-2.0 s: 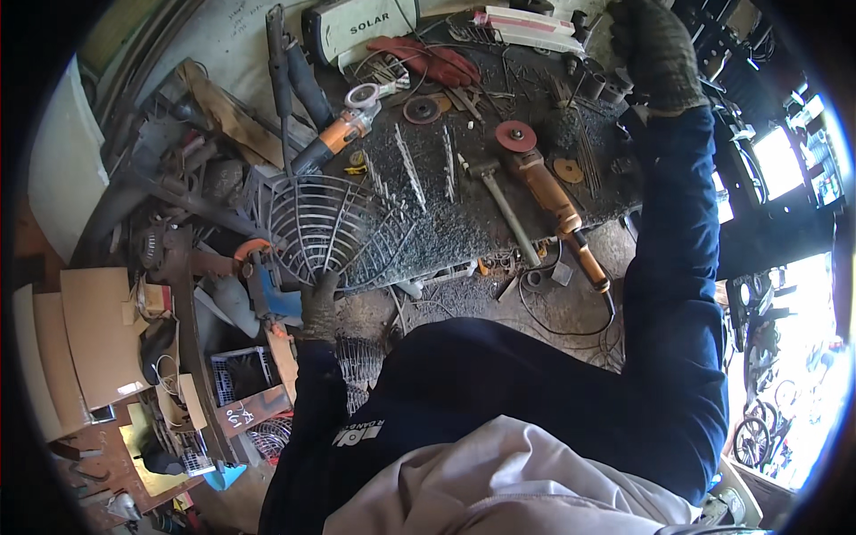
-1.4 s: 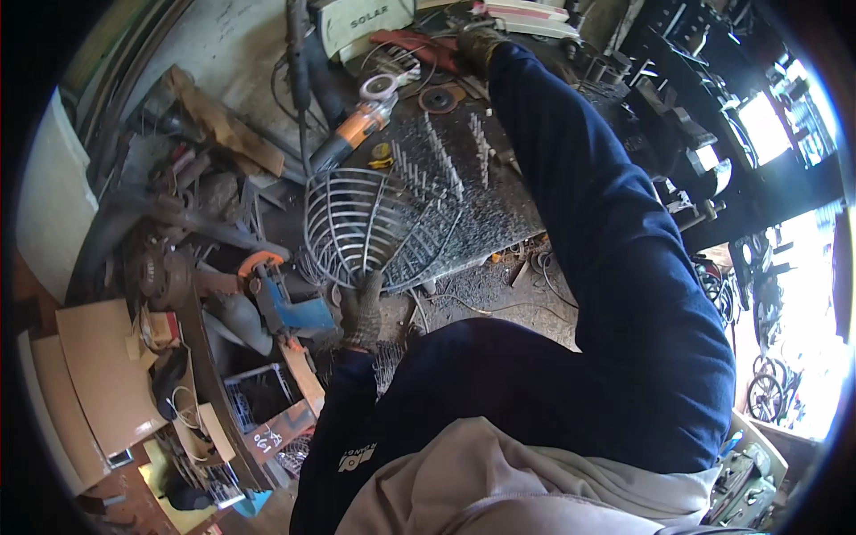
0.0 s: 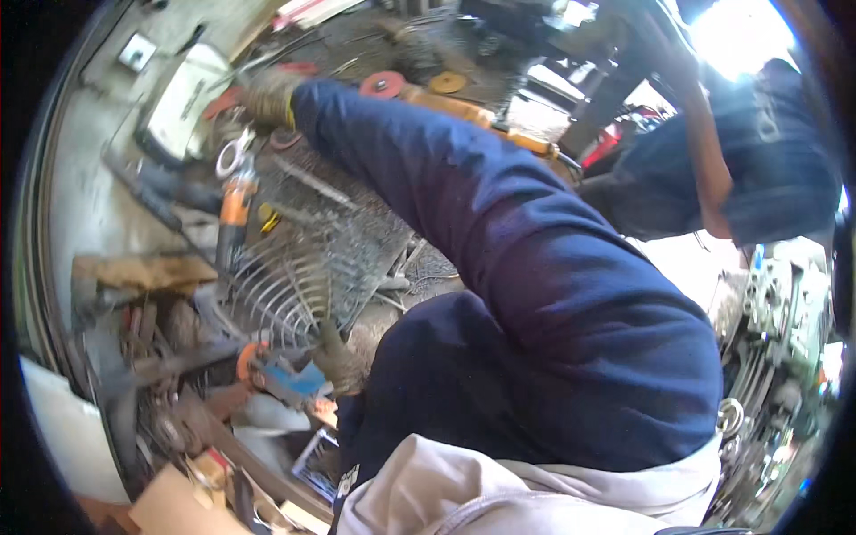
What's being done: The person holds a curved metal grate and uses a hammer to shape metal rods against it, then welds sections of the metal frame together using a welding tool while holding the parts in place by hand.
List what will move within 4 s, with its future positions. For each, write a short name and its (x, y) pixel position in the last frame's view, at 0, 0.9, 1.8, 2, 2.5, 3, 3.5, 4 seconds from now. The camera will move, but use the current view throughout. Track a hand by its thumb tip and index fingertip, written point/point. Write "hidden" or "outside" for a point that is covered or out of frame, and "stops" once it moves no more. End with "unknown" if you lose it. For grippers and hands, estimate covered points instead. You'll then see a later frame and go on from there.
curved metal wire cage grate: (292, 288) (293, 284) (293, 283) (294, 286) (285, 301) (292, 299) (307, 301) (312, 313)
T-shaped metal chipping hammer: hidden (359, 263) (367, 269) (369, 269) (380, 260) (389, 241) (416, 255) (398, 280)
left hand: (342, 318)/(320, 311) (333, 315)/(331, 317) (229, 294)/(216, 289) (228, 288)/(216, 283) (222, 276)/(211, 275) (237, 277)/(230, 276) (254, 281)/(247, 280) (263, 296)/(255, 294)
right hand: (245, 113)/(232, 102) (394, 277)/(373, 248) (396, 281)/(379, 254) (397, 281)/(379, 255) (406, 281)/(388, 249) (413, 263)/(398, 233) (435, 273)/(424, 251) (414, 294)/(406, 279)

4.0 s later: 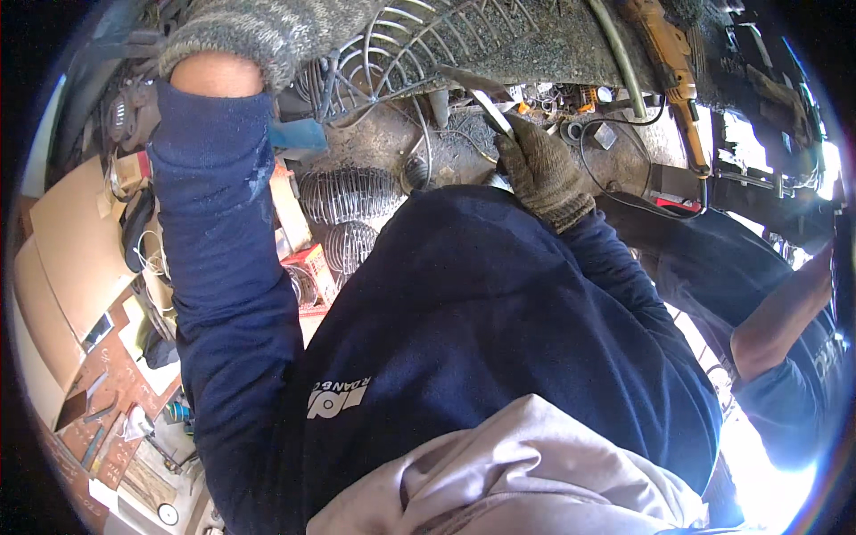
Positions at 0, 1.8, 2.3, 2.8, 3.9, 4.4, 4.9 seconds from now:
curved metal wire cage grate: (408, 47) (390, 42) (389, 41) (393, 40) (396, 39) (398, 41) (391, 40)
T-shaped metal chipping hammer: (494, 114) (490, 106) (490, 102) (459, 96) (465, 102) (463, 106) (475, 106)
left hand: outside outside outside outside outside outside (337, 3)/outside
right hand: (498, 139)/(498, 120) (493, 126)/(501, 103) (494, 130)/(500, 105) (478, 122)/(485, 108) (486, 127)/(487, 108) (480, 128)/(488, 113) (478, 125)/(479, 104)

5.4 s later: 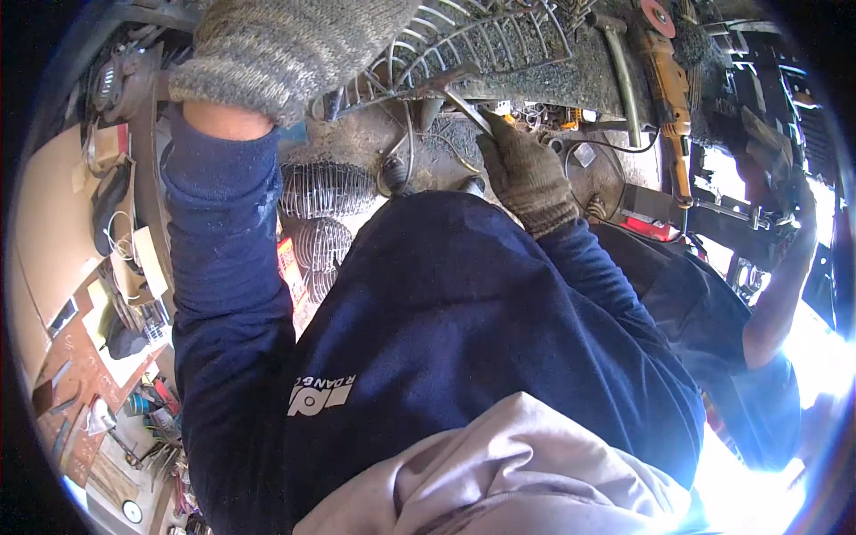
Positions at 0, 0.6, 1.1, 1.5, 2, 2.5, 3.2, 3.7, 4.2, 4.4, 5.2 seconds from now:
curved metal wire cage grate: (435, 47) (428, 48) (426, 44) (432, 43) (428, 45) (447, 49) (439, 40) (448, 37) (453, 34) (449, 39) (450, 43)
T-shaped metal chipping hammer: (468, 112) (479, 113) (463, 109) (476, 121) (488, 103) (519, 59) (508, 80) (497, 76) (475, 77) (486, 81) (559, 57)
left hand: outside outside outside (357, 0)/outside (351, 4)/outside outside outside outside outside outside outside
right hand: (484, 140)/(489, 117) (484, 138)/(489, 113) (478, 134)/(479, 110) (483, 141)/(485, 118) (490, 130)/(495, 105) (519, 99)/(530, 72) (502, 107)/(511, 76) (492, 106)/(502, 82) (492, 109)/(494, 82) (491, 113)/(492, 83) (546, 96)/(546, 78)

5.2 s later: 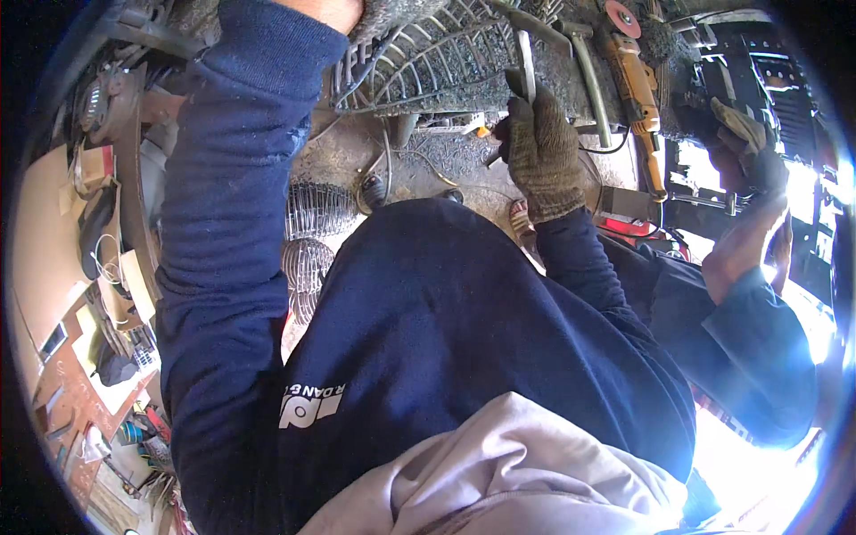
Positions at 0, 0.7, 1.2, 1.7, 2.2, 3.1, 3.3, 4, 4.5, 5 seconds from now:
T-shaped metal chipping hammer: (526, 67) (515, 60) (506, 66) (501, 64) (547, 57) (551, 80) (561, 87) (510, 71) (529, 74) (547, 78)
right hand: (514, 105)/(514, 88) (510, 99)/(504, 103) (506, 99)/(503, 103) (505, 105)/(507, 97) (528, 100)/(526, 96) (544, 111)/(547, 101) (546, 120)/(543, 111) (507, 108)/(508, 110) (516, 116)/(513, 108) (540, 121)/(543, 101)

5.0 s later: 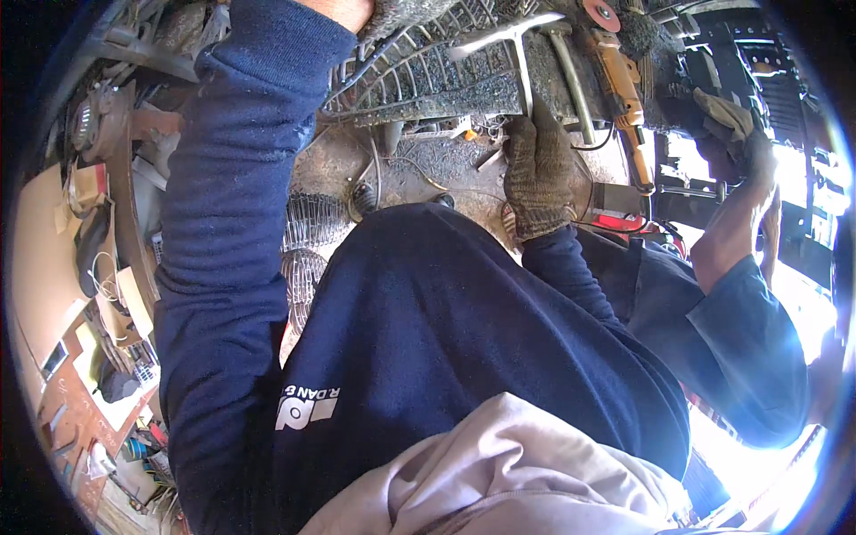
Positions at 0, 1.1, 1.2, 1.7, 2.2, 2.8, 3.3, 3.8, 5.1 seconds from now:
curved metal wire cage grate: (408, 64) (418, 61) (419, 60) (415, 58) (407, 64) (397, 60) (329, 90) (328, 98) (335, 60)
T-shaped metal chipping hammer: (524, 78) (545, 58) (544, 57) (493, 62) (519, 59) (467, 88) (444, 83) (415, 102) (445, 115)
left hand: outside outside outside outside outside outside (237, 76)/(257, 54) (250, 84)/(258, 60) (246, 100)/(258, 55)
right hand: (519, 121)/(521, 101) (517, 107)/(530, 81) (510, 109)/(523, 80) (499, 109)/(511, 73) (497, 111)/(508, 83) (476, 127)/(484, 95) (454, 137)/(460, 92) (438, 144)/(441, 99) (444, 152)/(450, 115)

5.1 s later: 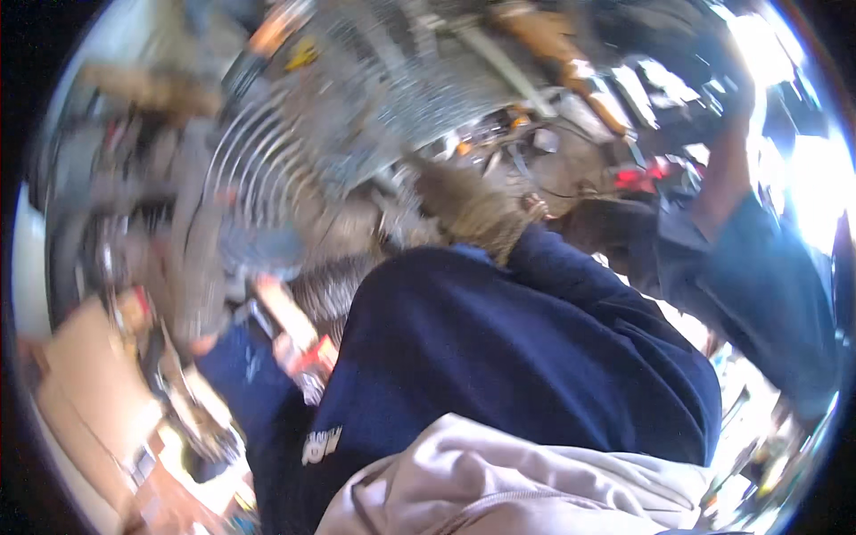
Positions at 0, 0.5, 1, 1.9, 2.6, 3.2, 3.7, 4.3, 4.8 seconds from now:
curved metal wire cage grate: (274, 167) (285, 166) (302, 141) (298, 184) (316, 186) (325, 196) (343, 206) (358, 203) (359, 201)
T-shaped metal chipping hammer: (395, 160) (413, 147) (453, 128) (467, 109) (468, 109) (471, 107) (440, 141) (425, 165) (418, 159)
left hand: (224, 227)/(215, 192) (231, 205)/(220, 165) (253, 165)/(229, 141) (186, 227)/(225, 193) (211, 224)/(229, 201) (236, 225)/(237, 209) (297, 201)/(288, 187) (301, 186)/(296, 200) (303, 187)/(299, 201)
right hand: (408, 194)/(400, 158) (431, 179)/(420, 146) (460, 158)/(452, 130) (472, 136)/(471, 121) (472, 138)/(471, 123) (474, 133)/(471, 124) (456, 171)/(454, 154) (450, 190)/(443, 161) (440, 184)/(434, 155)

